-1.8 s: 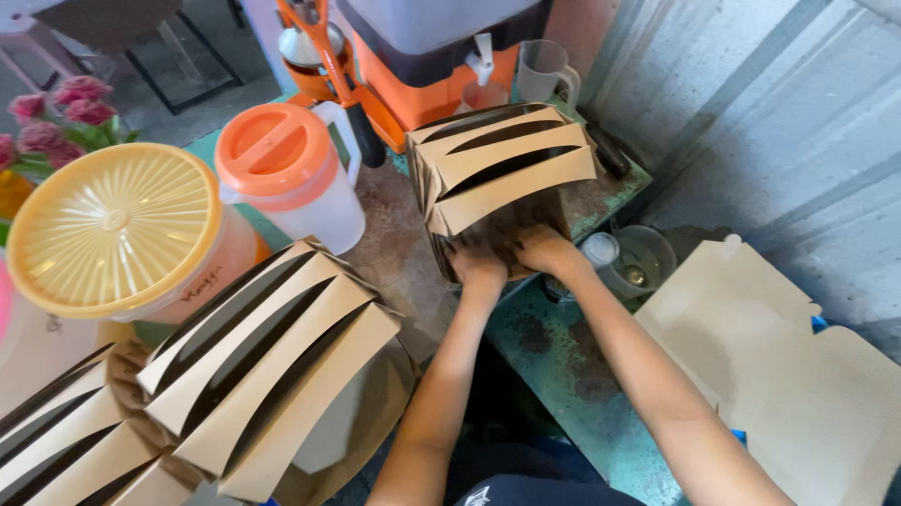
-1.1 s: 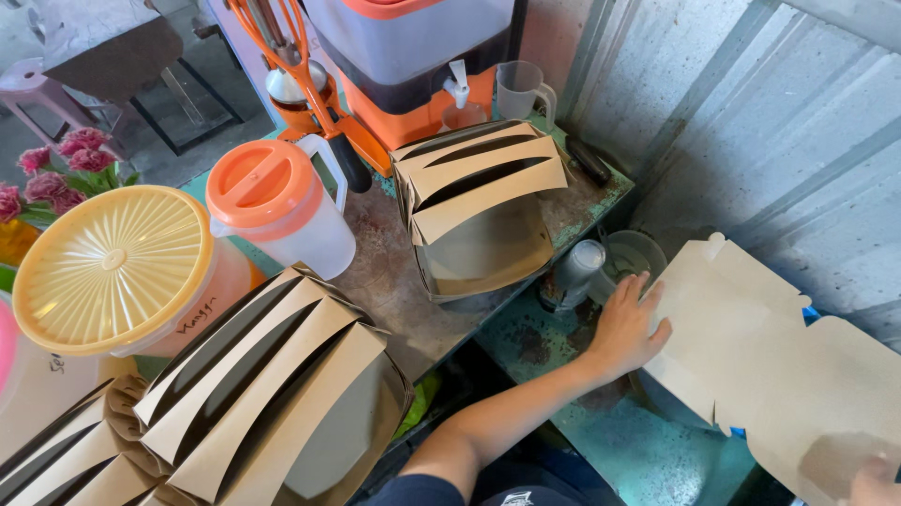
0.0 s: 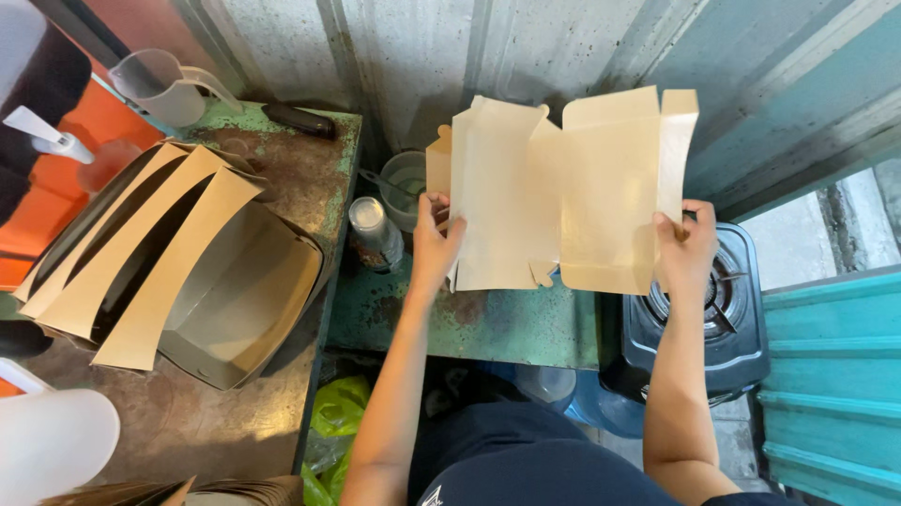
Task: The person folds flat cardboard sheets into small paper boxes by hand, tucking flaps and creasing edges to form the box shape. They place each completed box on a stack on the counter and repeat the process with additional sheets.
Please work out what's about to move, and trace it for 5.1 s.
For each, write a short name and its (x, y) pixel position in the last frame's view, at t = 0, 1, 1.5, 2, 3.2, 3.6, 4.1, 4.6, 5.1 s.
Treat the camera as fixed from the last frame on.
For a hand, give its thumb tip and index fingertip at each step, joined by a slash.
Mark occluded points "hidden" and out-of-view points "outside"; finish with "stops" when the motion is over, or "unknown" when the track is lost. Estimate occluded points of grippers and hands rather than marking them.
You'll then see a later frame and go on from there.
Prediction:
brown cardboard box blank: (563, 197) (492, 310) (440, 341) (462, 361) (452, 347) (468, 359) (463, 360) stops
left hand: (461, 218)/(447, 201) (340, 321)/(361, 304) (338, 303)/(354, 308) (322, 312)/(349, 306) (391, 317)/(378, 308) (412, 329)/(411, 322) (407, 335)/(418, 326) (412, 337)/(423, 337) (413, 335)/(412, 342)
right hand: (658, 216)/(676, 208) (592, 282)/(589, 266) (572, 317)/(555, 304) (636, 388)/(556, 348) (461, 354)/(434, 341) (412, 296)/(405, 310) (421, 311)/(418, 317) (424, 312)/(433, 309) (421, 313)/(426, 311)

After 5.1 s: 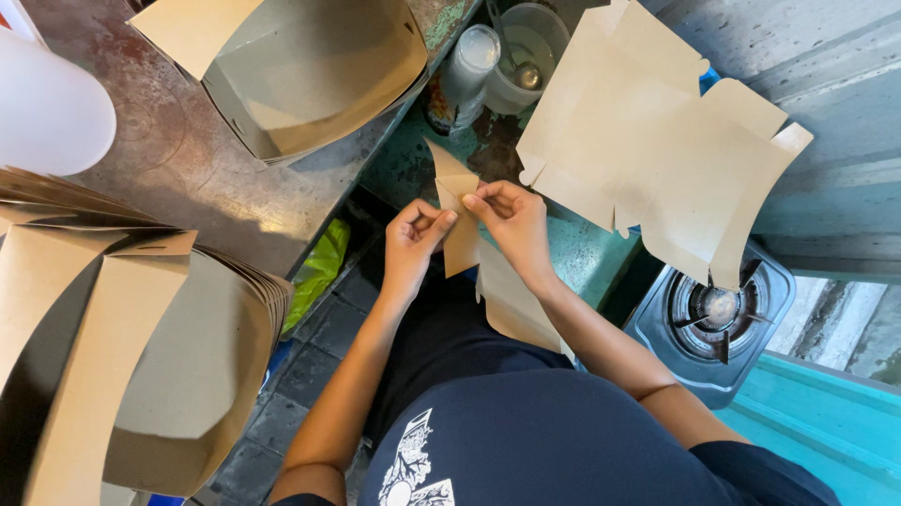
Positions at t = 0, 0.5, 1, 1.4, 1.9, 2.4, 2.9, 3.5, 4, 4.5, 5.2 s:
brown cardboard box blank: (486, 267) (477, 252) (468, 233) (462, 235) (452, 233) (441, 236) (479, 232) (472, 212) (448, 223) (450, 214) (446, 204)
left hand: (448, 216)/(443, 222) (437, 202)/(427, 205) (444, 223)/(428, 200) (455, 231)/(441, 215) (461, 240)/(458, 228) (456, 250)/(458, 232) (431, 222)/(458, 210) (430, 173)/(457, 175) (426, 225)/(427, 235) (438, 242)/(436, 246) (455, 253)/(445, 232)
right hand: (469, 199)/(473, 199) (470, 221)/(467, 216) (490, 243)/(493, 237) (488, 215)/(496, 211) (486, 229)/(491, 223) (476, 234)/(476, 226) (547, 235)/(523, 202) (507, 299)/(497, 266) (467, 218)/(471, 195) (475, 217)/(480, 206) (470, 228)/(467, 219)

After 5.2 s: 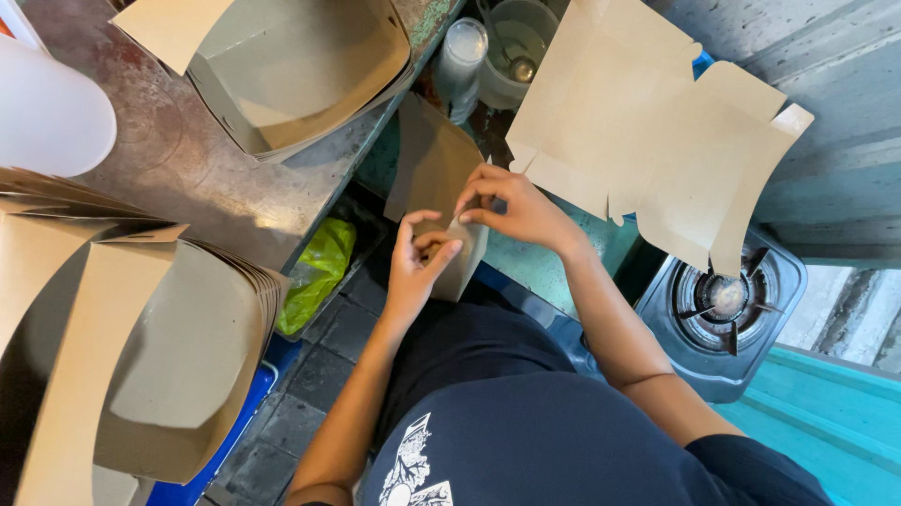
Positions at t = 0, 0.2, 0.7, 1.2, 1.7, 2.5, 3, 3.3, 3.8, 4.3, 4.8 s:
brown cardboard box blank: (441, 197) (442, 199) (446, 226) (458, 245) (464, 236) (456, 221) (461, 222) (472, 215) (471, 212) (476, 203) (466, 197)
left hand: (451, 246)/(441, 226) (463, 255)/(463, 248) (464, 249)/(463, 255) (462, 222)/(456, 221) (466, 230)/(454, 213) (491, 258)/(491, 238) (494, 257)/(498, 246) (501, 260)/(504, 248) (501, 258)/(503, 250) (495, 255)/(497, 244) (480, 259)/(473, 254)
right hand: (465, 220)/(461, 211) (456, 244)/(443, 236) (463, 286)/(484, 266) (480, 307)/(492, 295) (493, 306)/(506, 296) (520, 269)/(523, 271) (520, 272)/(531, 276) (521, 272)/(535, 278) (517, 270)/(527, 272) (498, 266)/(510, 262) (518, 220)/(504, 227)

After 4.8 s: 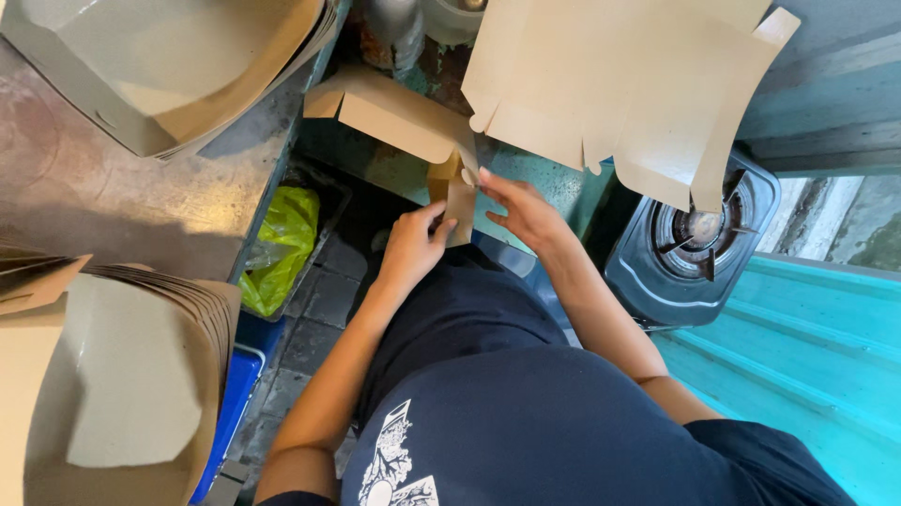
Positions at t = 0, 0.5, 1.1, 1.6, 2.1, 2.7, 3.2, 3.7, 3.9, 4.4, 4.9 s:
brown cardboard box blank: (429, 155) (423, 169) (422, 170) (421, 172) (406, 164) (400, 175) (421, 201) (437, 197) (438, 197) (430, 194) (410, 199)
left hand: (453, 222)/(445, 217) (440, 205)/(439, 201) (438, 205)/(440, 196) (446, 210)/(448, 203) (443, 197)/(434, 188) (459, 226)/(426, 156) (377, 140)/(392, 133) (409, 171)/(403, 160) (426, 175)/(418, 171) (432, 174)/(426, 179) (438, 183)/(432, 177)
right hand: (488, 175)/(474, 181) (468, 191)/(471, 194) (472, 191)/(475, 195) (472, 198)/(473, 198) (458, 215)/(471, 212) (448, 179)/(460, 172) (465, 186)/(458, 171) (470, 180)/(466, 164) (467, 171)/(465, 156) (463, 169)/(463, 159) (453, 177)/(454, 165)

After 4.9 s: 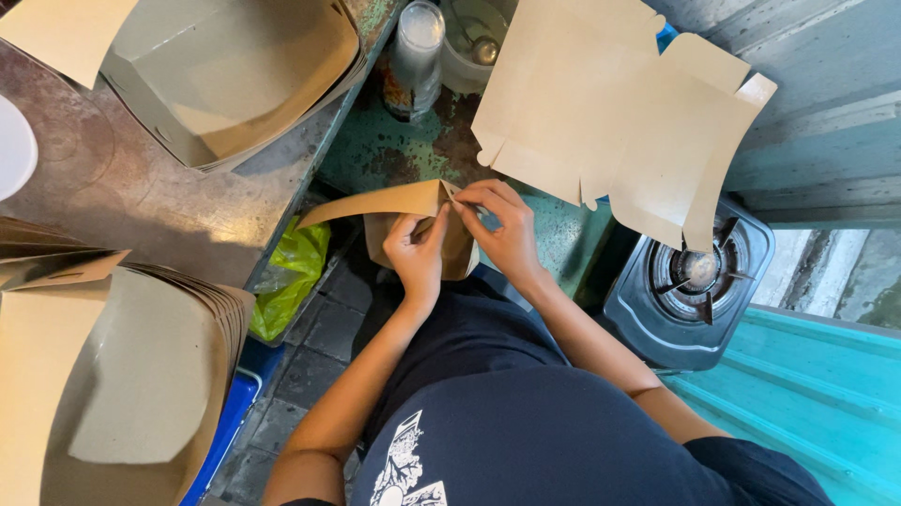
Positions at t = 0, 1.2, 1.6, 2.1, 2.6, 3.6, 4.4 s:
brown cardboard box blank: (418, 225) (404, 226) (400, 225) (395, 226) (403, 230) (429, 183) (425, 207)
left hand: (445, 212)/(439, 207) (441, 218)/(458, 229) (437, 218)/(457, 218) (446, 221)/(462, 218) (441, 212)/(453, 211) (446, 209)/(439, 204) (380, 219)/(383, 224)
right hand: (459, 206)/(461, 195) (455, 209)/(467, 207) (456, 222)/(461, 212) (459, 215)/(463, 206) (471, 216)/(482, 214) (509, 233)/(514, 226) (418, 210)/(420, 195)

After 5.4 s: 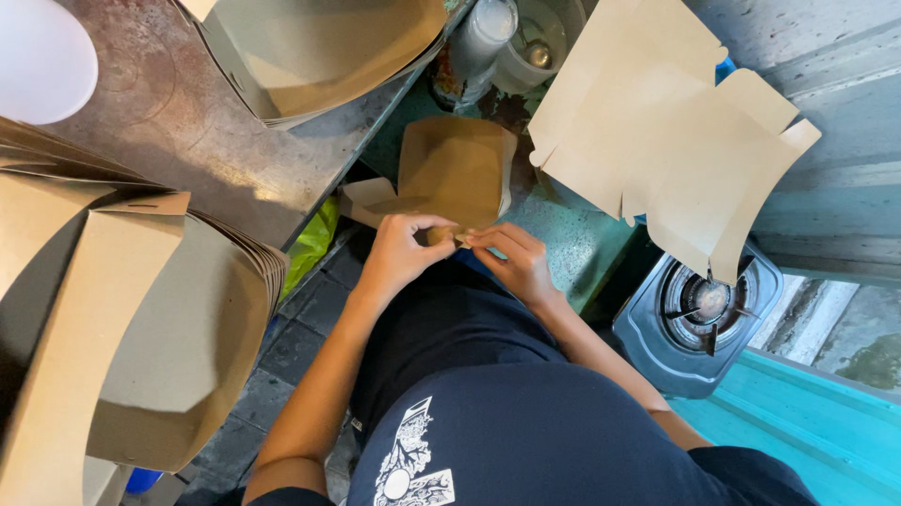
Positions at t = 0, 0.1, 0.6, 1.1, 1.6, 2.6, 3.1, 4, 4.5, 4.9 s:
brown cardboard box blank: (443, 186) (443, 186) (449, 184) (457, 189) (498, 262) (524, 106) (530, 193) (497, 139) (515, 141) (547, 98)
left hand: (451, 240)/(451, 223) (451, 242)/(449, 226) (460, 242)/(461, 232) (460, 238)/(457, 232) (426, 218)/(413, 195) (431, 169)/(395, 81) (421, 165)/(427, 157) (420, 124)/(431, 139) (447, 131)/(439, 117) (455, 119)/(442, 77)
right hand: (474, 246)/(476, 238) (473, 247)/(475, 239) (476, 242)/(475, 235) (469, 231)/(475, 228) (562, 270)/(555, 226) (569, 256)/(528, 257) (587, 149)/(601, 116) (561, 105)/(553, 98) (581, 124)/(586, 112) (616, 104)/(624, 76)

